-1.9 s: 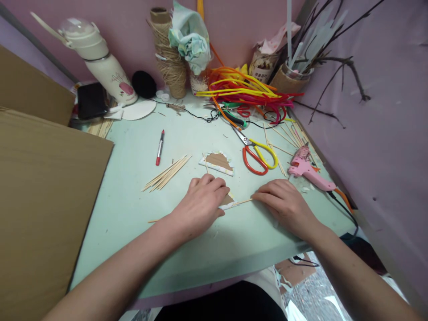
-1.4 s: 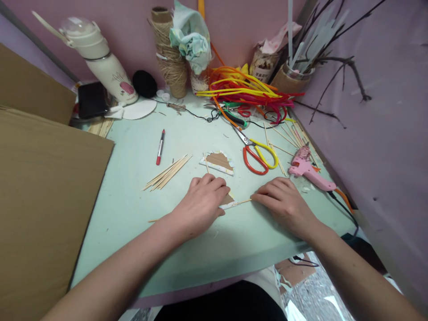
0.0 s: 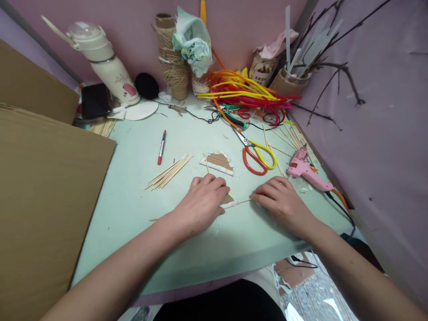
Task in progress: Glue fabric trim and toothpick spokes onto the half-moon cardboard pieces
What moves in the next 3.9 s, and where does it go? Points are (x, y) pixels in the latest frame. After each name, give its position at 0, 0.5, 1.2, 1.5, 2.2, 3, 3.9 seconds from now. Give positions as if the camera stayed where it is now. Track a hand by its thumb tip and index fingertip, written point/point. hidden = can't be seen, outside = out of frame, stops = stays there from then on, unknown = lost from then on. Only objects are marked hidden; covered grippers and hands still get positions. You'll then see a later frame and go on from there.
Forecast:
half-moon cardboard piece with fabric trim and wooden spokes: (222, 198) (223, 197) (220, 189) stops
left hand: (222, 206)/(227, 197) (220, 202)/(228, 195) (221, 195)/(222, 185) stops
right hand: (262, 195)/(252, 200) (259, 196)/(251, 190) (261, 193)/(254, 188) (246, 198)/(237, 192) (239, 199)/(230, 193) stops

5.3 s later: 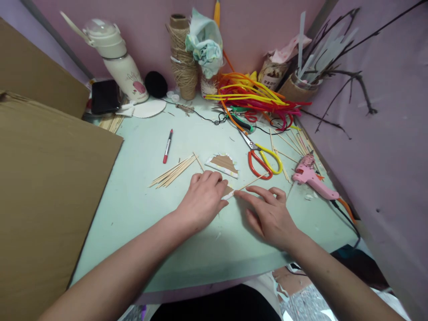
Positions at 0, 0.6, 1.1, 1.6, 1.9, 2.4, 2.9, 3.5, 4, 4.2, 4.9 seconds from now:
left hand: (227, 200)/(226, 188) (226, 199)/(229, 180) (226, 200)/(228, 180) (226, 199)/(228, 180) (226, 199)/(228, 181) (222, 201)/(231, 182) (209, 200)/(215, 187) (212, 204)/(217, 180) (217, 201)/(216, 181) (217, 199)/(214, 182) (214, 204)/(212, 188)
right hand: (250, 205)/(239, 192) (249, 206)/(239, 194) (247, 205)/(238, 194) (248, 204)/(238, 194) (250, 205)/(240, 193) (263, 203)/(259, 197) (245, 210)/(235, 203) (246, 209)/(238, 200) (250, 208)/(242, 202) (250, 207)/(241, 199) (244, 208)/(236, 200)

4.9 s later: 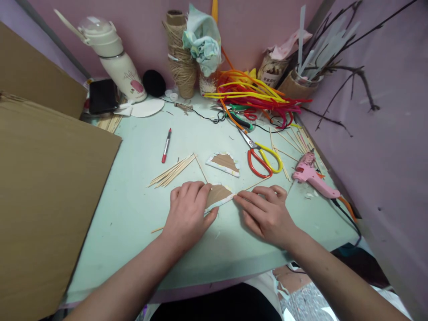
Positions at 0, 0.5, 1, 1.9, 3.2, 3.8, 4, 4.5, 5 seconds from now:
left hand: (213, 204)/(211, 188) (213, 204)/(211, 187) (214, 204)/(211, 187) (212, 201)/(208, 184) (213, 201)/(209, 185) (213, 201)/(209, 185) (212, 202)/(208, 185) (209, 213)/(207, 201) (205, 261)/(209, 251)
right hand: (243, 208)/(235, 199) (241, 207)/(234, 198) (241, 207)/(234, 198) (244, 202)/(237, 193) (239, 202)/(230, 195) (244, 203)/(234, 192) (248, 201)/(239, 192) (252, 194)/(255, 199) (238, 199)/(241, 200)

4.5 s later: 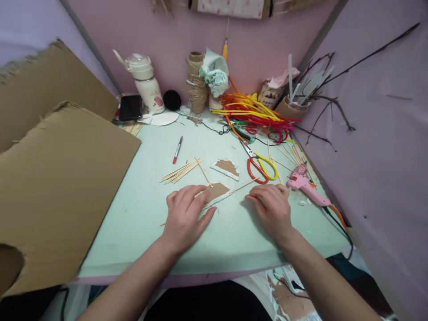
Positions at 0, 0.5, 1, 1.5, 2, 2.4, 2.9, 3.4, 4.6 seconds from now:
left hand: (211, 205)/(210, 194) (204, 248)/(209, 240) (206, 246)/(209, 234) (205, 247)/(209, 235) (202, 250)/(208, 242) (197, 252)/(201, 248) (210, 263)/(211, 262) (206, 259)/(211, 260) (204, 256)/(211, 258)
right hand: (249, 193)/(251, 197) (237, 198)/(239, 200) (241, 197)/(238, 202) (252, 222)/(246, 231) (216, 258)/(212, 262) (225, 246)/(210, 241) (213, 251)/(205, 252) (210, 247)/(204, 250) (210, 246)/(203, 247)

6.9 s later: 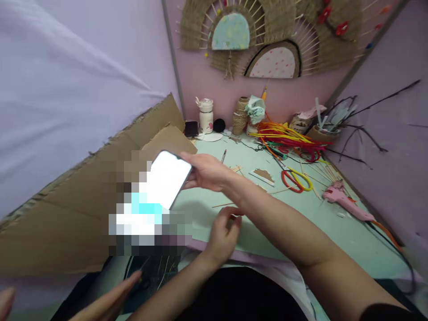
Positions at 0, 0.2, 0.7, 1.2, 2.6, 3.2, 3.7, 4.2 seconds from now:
smartphone with lit screen: (157, 189) (215, 179) (229, 187) (229, 186) (231, 192) (230, 194) (235, 187) (231, 187)
left hand: (238, 216)/(242, 211) (214, 188)/(227, 191) (219, 186)/(232, 184) (218, 184)/(226, 179) (216, 165)/(225, 174) (217, 168)/(222, 177) (222, 170)/(235, 174) (220, 173)/(235, 174)
right hand: (178, 153)/(176, 166) (228, 147)/(225, 156) (248, 160)/(239, 170) (237, 213)/(238, 192) (240, 218)/(242, 199) (239, 218)/(241, 200) (239, 214)/(243, 197) (245, 199)/(235, 184)

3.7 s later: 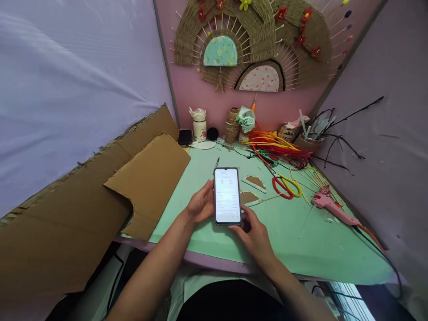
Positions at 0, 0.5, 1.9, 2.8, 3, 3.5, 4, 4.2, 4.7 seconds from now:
smartphone with lit screen: (227, 195) (223, 195) (222, 194) (222, 195) (222, 195) (222, 195) (223, 195) (223, 194) (234, 172)
left hand: (214, 178)/(227, 182) (212, 181)/(227, 182) (212, 182)/(227, 181) (212, 183)/(226, 180) (211, 182)/(225, 180) (211, 183)/(225, 181) (211, 183)/(225, 181) (212, 181)/(226, 180) (225, 160)/(236, 159)
right hand: (232, 222)/(235, 205) (237, 206)/(227, 191) (238, 219)/(229, 209) (238, 192)/(230, 180) (240, 194)/(231, 183) (237, 194)/(228, 180) (237, 196)/(227, 183) (244, 185)/(237, 177) (241, 164)/(243, 171)

